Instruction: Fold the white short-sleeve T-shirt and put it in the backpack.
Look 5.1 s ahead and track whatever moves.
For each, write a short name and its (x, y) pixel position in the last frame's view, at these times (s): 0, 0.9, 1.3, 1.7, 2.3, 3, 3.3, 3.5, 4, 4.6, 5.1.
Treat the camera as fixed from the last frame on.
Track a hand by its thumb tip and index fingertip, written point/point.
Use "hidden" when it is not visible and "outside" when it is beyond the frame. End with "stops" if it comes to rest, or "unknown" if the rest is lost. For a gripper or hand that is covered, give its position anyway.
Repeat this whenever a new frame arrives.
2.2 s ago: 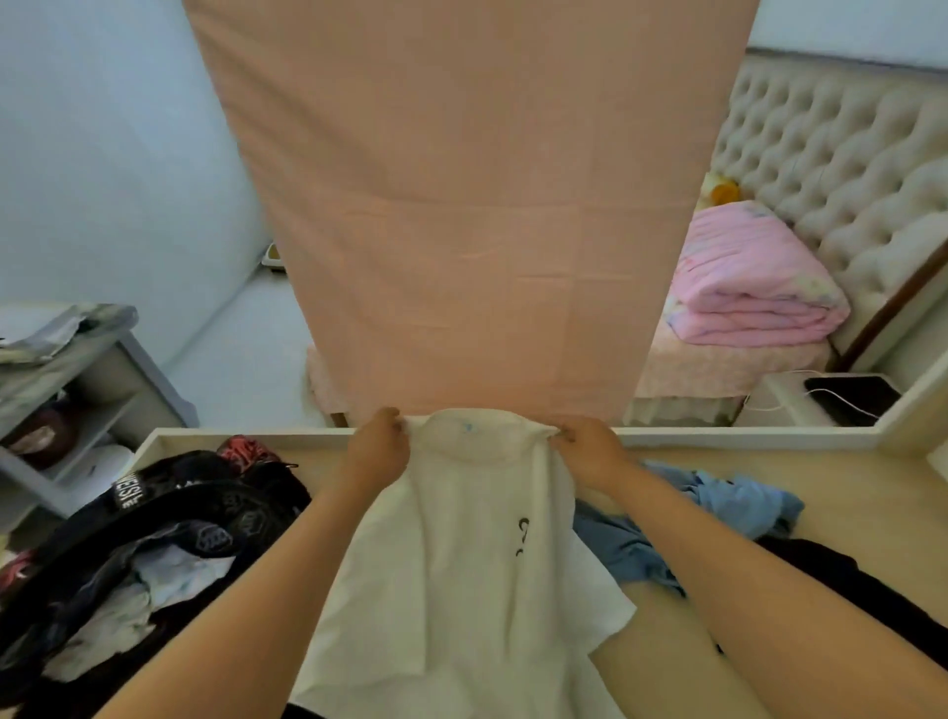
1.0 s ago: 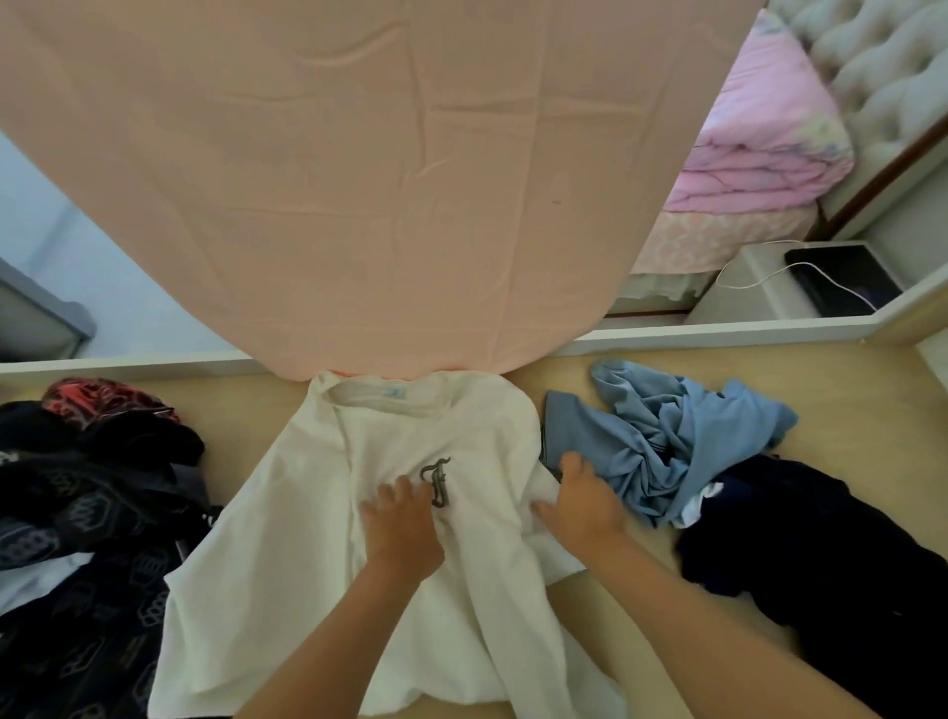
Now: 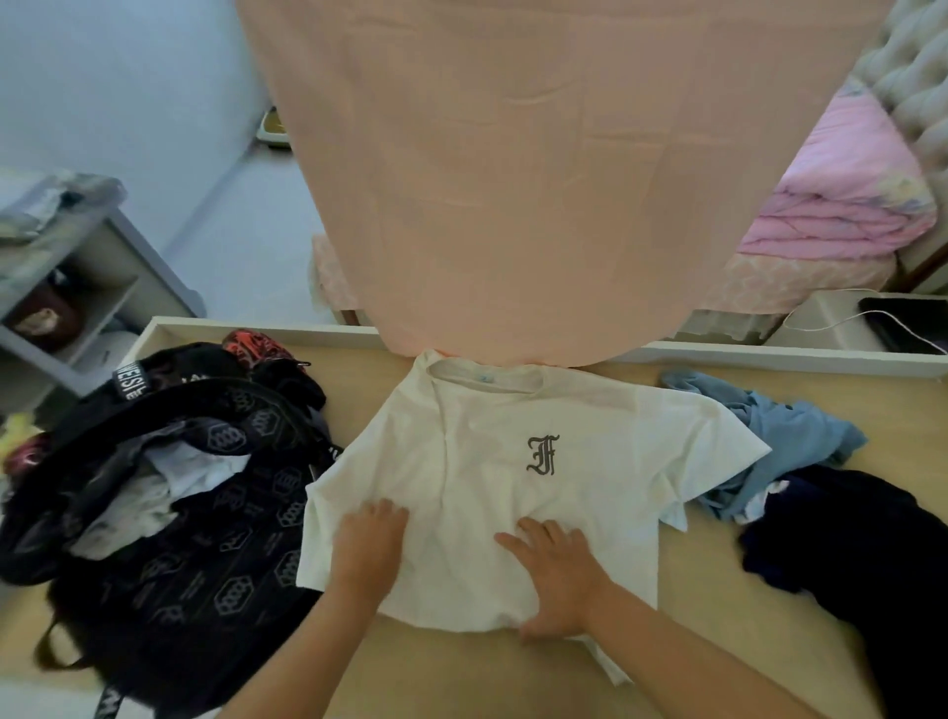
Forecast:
white short-sleeve T-shirt: (496, 504) (491, 506) (507, 480) (516, 461) (525, 444) (516, 508) (502, 537) (501, 556) (526, 524) (529, 479) (538, 521)
left hand: (384, 582)/(393, 549) (358, 466)/(360, 458) (482, 546)/(473, 497) (435, 496)/(454, 494) (478, 535)/(497, 503) (401, 525)/(411, 509) outside/(461, 634) (429, 653)/(443, 641) (398, 467)/(420, 438) (476, 575)/(480, 549) (602, 537)/(617, 499)
right hand: (510, 635)/(502, 536) (589, 559)/(568, 552) (590, 528)/(581, 529) (614, 553)/(584, 495) (626, 508)/(627, 506) (650, 579)/(650, 593) (640, 648)/(638, 666) (629, 699)/(615, 678) (658, 500)/(638, 473) (632, 563)/(604, 539) (680, 462)/(694, 424)

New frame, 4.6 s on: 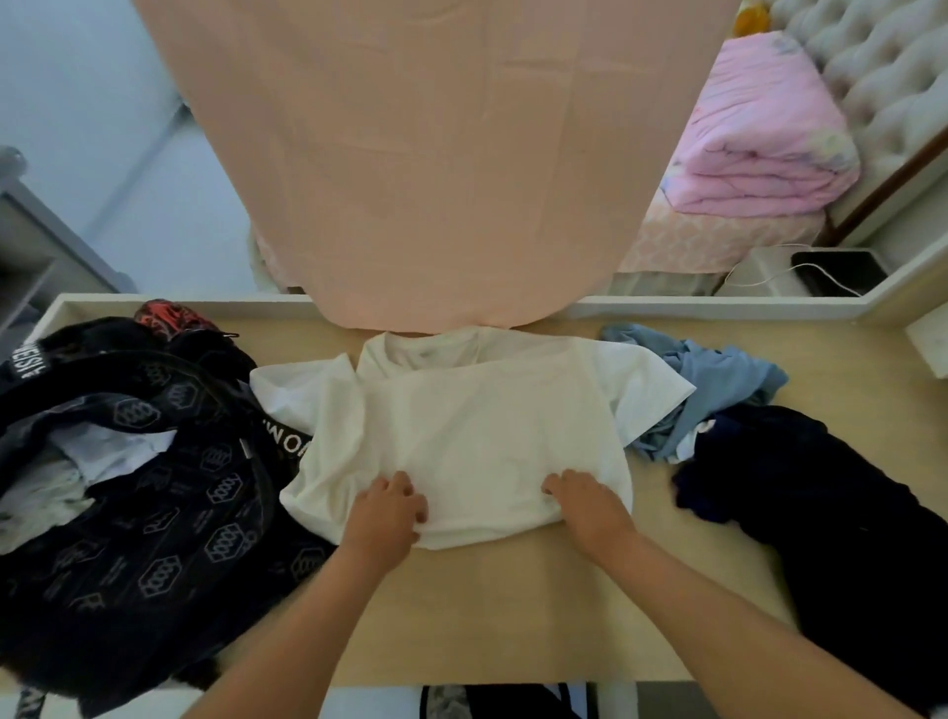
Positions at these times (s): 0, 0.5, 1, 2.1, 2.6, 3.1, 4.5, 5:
white short-sleeve T-shirt: (471, 437) (480, 476) (495, 473) (518, 454) (512, 458) (499, 452) (483, 462) (478, 451)
left hand: (420, 534)/(424, 509) (542, 486)/(557, 449) (527, 458)/(527, 437) (597, 420)/(594, 432) (555, 408)/(575, 397) (535, 444)/(553, 421) (310, 396)/(326, 377) (242, 433)/(225, 453)
right hand: (572, 510)/(546, 490) (614, 409)/(628, 372) (708, 403)/(709, 400) (677, 433)/(640, 400) (627, 473)/(604, 417) (673, 415)/(678, 378) (416, 427)/(405, 392) (390, 438)/(377, 450)

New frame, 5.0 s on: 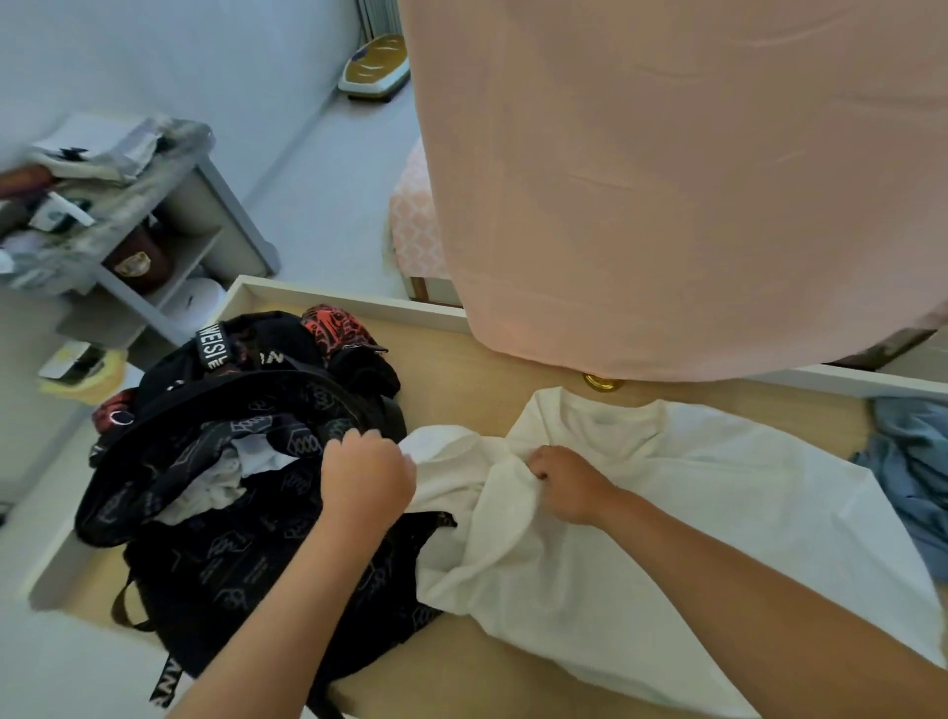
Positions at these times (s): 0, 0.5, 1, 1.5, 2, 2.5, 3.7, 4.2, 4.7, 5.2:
white short-sleeve T-shirt: (652, 541) (642, 528) (632, 526) (621, 560) (625, 555) (632, 557) (637, 544) (651, 560) (671, 584) (666, 623)
left hand: (397, 461)/(381, 483) (419, 465)/(417, 480) (506, 462)/(520, 435) (547, 499)/(516, 504) (528, 510)/(519, 465) (486, 462)/(500, 464) (642, 672)/(636, 607) (476, 614)/(472, 570) (533, 611)/(528, 620) (504, 640)/(512, 622)
right hand: (536, 490)/(527, 506) (550, 412)/(559, 426) (566, 438)/(555, 407) (646, 547)/(651, 517) (709, 529)/(732, 468) (750, 488)/(747, 498) (866, 587)/(876, 597) (659, 662)/(634, 593) (691, 667)/(667, 594) (636, 659)/(615, 593)

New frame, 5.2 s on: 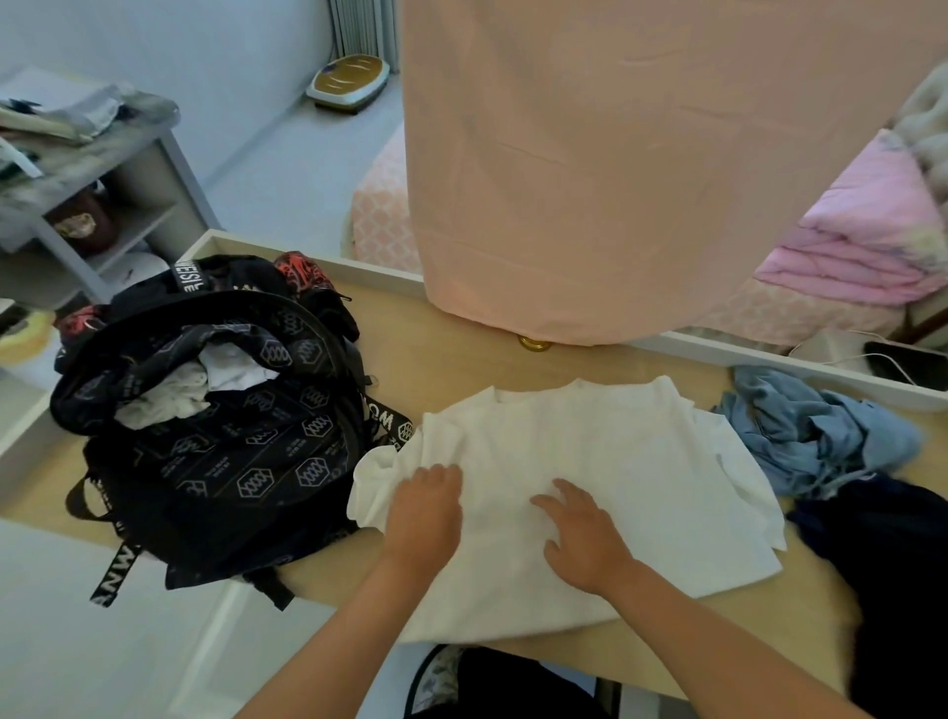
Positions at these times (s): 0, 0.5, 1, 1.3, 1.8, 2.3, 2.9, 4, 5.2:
white short-sleeve T-shirt: (570, 504) (557, 499) (556, 491) (569, 480) (573, 480) (579, 485) (628, 493) (626, 490) (626, 483)
left hand: (442, 520)/(450, 501) (431, 455)/(438, 403) (409, 389)/(423, 371) (409, 403)/(417, 367) (366, 451)/(371, 459) (402, 546)/(371, 555) (532, 511)/(523, 505) (654, 417)/(640, 378) (659, 529)/(655, 493)
right hand: (547, 539)/(534, 494) (583, 457)/(569, 439) (574, 398)/(567, 394) (570, 422)/(553, 390) (493, 487)/(476, 444) (471, 544)/(431, 515) (553, 477)/(539, 469) (699, 494)/(707, 490) (704, 498)/(713, 492)

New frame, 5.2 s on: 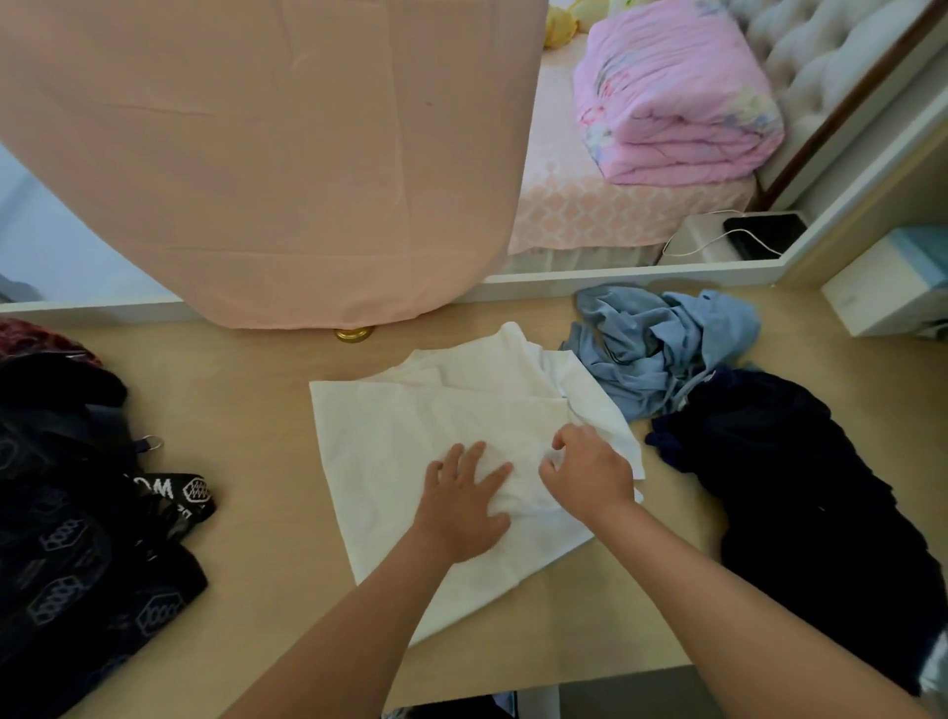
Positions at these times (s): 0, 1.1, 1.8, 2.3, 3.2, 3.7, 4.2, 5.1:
white short-sleeve T-shirt: (467, 467) (468, 467) (464, 472) (465, 473) (416, 500) (414, 489) (384, 525) (396, 512)
left hand: (507, 509)/(504, 465) (347, 450)/(385, 441) (381, 441)/(370, 426) (379, 444)/(355, 389) (323, 486)/(323, 491) (353, 559)/(342, 512) (284, 527)/(294, 469) (469, 428)/(475, 410)
right hand: (548, 458)/(558, 447) (432, 519)/(440, 506) (451, 500)/(481, 479) (459, 508)/(475, 493) (460, 510)/(467, 506) (473, 540)/(444, 495) (408, 585)/(391, 576) (530, 425)/(563, 419)

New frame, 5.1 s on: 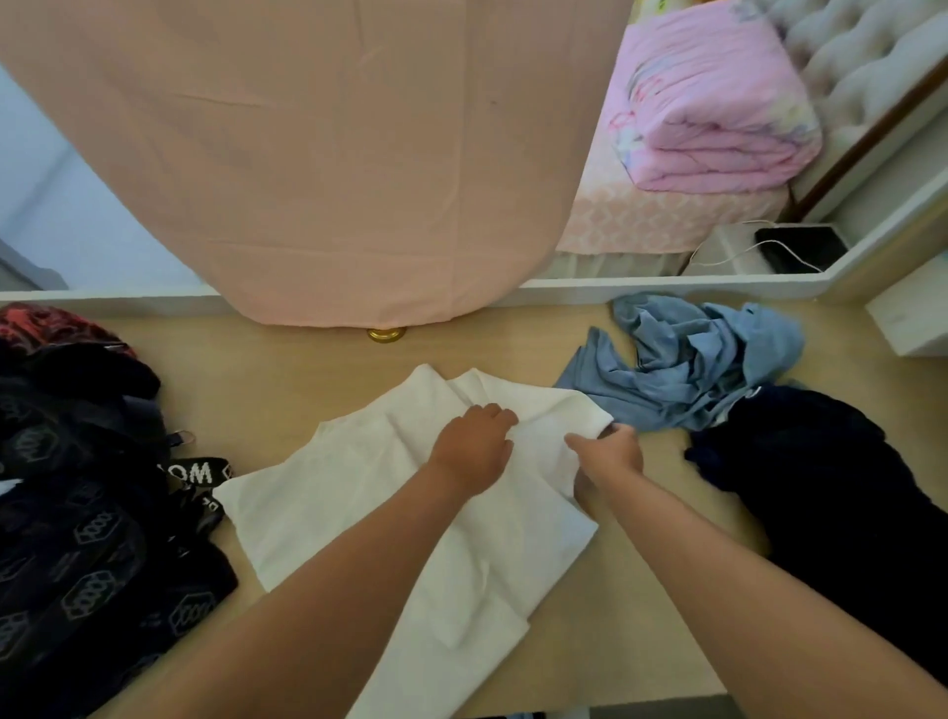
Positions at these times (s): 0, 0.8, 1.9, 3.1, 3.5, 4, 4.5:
white short-sleeve T-shirt: (430, 519) (422, 523) (421, 538) (411, 540) (364, 586) (383, 570) (438, 547)
left hand: (507, 436)/(513, 417) (386, 434)/(403, 444) (387, 420)/(391, 453) (438, 433)/(439, 431) (282, 579)/(314, 554) (348, 588)/(337, 534) (377, 514)/(371, 472)
right hand: (569, 435)/(601, 430) (535, 514)/(514, 516) (508, 501)/(493, 491) (508, 521)/(495, 476) (371, 684)/(360, 609) (443, 578)/(400, 537) (478, 567)/(487, 501)

